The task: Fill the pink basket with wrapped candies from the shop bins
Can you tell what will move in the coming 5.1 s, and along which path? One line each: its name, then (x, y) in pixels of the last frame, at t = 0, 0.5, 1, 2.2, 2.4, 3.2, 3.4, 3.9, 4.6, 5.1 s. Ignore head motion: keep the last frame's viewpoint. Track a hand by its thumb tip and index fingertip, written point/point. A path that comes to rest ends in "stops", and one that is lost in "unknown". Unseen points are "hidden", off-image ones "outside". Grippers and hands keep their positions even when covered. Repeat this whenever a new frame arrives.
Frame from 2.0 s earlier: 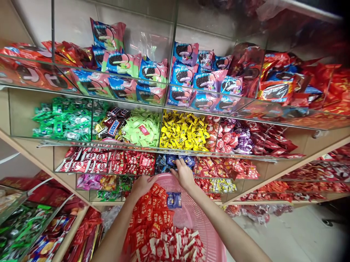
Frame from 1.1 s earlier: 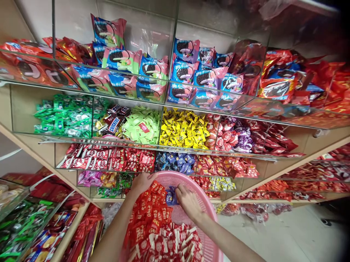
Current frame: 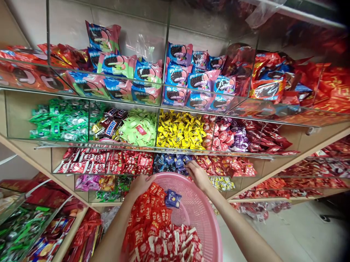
blue wrapped candy: (188, 164) (177, 190) (169, 188) hidden hidden hidden hidden hidden hidden hidden
blue wrapped candy: hidden hidden hidden (185, 170) (187, 172) (178, 195) (179, 200) (174, 203) (179, 200) (179, 200)
right hand: (187, 168)/(184, 168) (181, 183)/(178, 185) (168, 186)/(166, 188) (184, 168)/(186, 171) (189, 172)/(190, 174) (180, 188)/(177, 188) (183, 189)/(181, 188) (171, 203)/(166, 190) (175, 177)/(174, 175) (181, 165)/(179, 165)

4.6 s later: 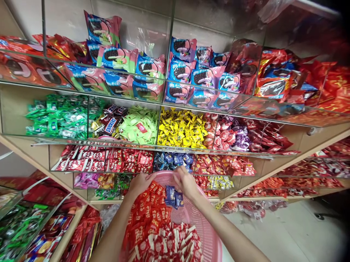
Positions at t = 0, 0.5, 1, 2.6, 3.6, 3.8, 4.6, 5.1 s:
blue wrapped candy: hidden (181, 160) (178, 185) (178, 194) hidden hidden hidden hidden
right hand: (175, 176)/(174, 174) (181, 163)/(179, 164) (183, 183)/(183, 185) (186, 163)/(188, 155) (170, 189)/(171, 190) (173, 184)/(174, 184) (169, 161)/(172, 159) (171, 160)/(174, 160)

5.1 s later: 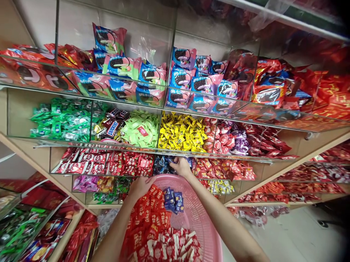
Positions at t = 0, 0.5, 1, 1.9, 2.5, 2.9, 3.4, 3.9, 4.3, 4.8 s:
blue wrapped candy: (173, 161) (175, 186) (174, 193) hidden hidden hidden hidden hidden hidden hidden
blue wrapped candy: hidden hidden hidden hidden (186, 167) (172, 191) (168, 189) hidden hidden hidden
right hand: (171, 163)/(174, 163) (179, 189)/(182, 188) (175, 196)/(177, 187) (184, 165)/(182, 160) (187, 172)/(187, 172) (176, 190)/(174, 191) (170, 196)/(166, 195) (185, 161)/(186, 158) (183, 159)/(185, 158) (184, 191)/(186, 181)

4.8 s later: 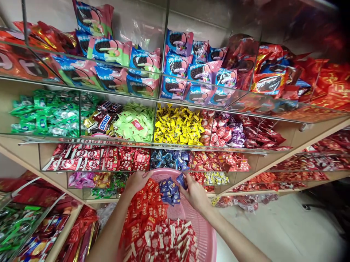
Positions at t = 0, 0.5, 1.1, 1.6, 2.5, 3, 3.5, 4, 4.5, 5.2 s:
blue wrapped candy: (182, 180) (177, 206) (172, 204) (172, 208) (172, 211) stops
blue wrapped candy: hidden hidden hidden hidden hidden (181, 161) (176, 179) (177, 205) hidden hidden
right hand: (181, 185)/(183, 174) (182, 214)/(179, 203) (176, 207)/(174, 201) (177, 212)/(175, 203) (181, 164)/(181, 159) (180, 162)/(181, 162) (182, 183)/(184, 189) (180, 208)/(181, 211) (179, 188)/(184, 196) (181, 167)/(183, 161)

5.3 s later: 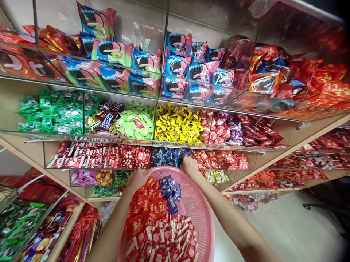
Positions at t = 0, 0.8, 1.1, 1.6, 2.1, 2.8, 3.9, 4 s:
blue wrapped candy: (184, 156) (177, 189) (172, 194) (170, 197) hidden hidden hidden hidden
blue wrapped candy: hidden hidden hidden hidden hidden (184, 161) (182, 208) (184, 211)
right hand: (183, 165)/(184, 160) (176, 181)/(173, 185) (170, 189)/(169, 190) (167, 195)/(171, 194) (175, 178)/(180, 181) (185, 163)/(185, 160) (188, 207)/(182, 199) (186, 195)/(183, 191)

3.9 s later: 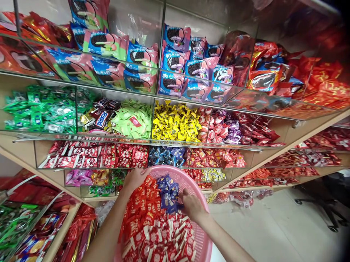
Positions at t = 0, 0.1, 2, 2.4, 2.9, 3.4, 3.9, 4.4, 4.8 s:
right hand: (186, 205)/(180, 198) (184, 194)/(181, 190) (184, 202)/(184, 196) (181, 202)/(180, 194) (174, 153)/(177, 150) (177, 153)/(180, 150) (179, 190)/(183, 188) (180, 187)/(185, 187) (185, 161)/(182, 157)

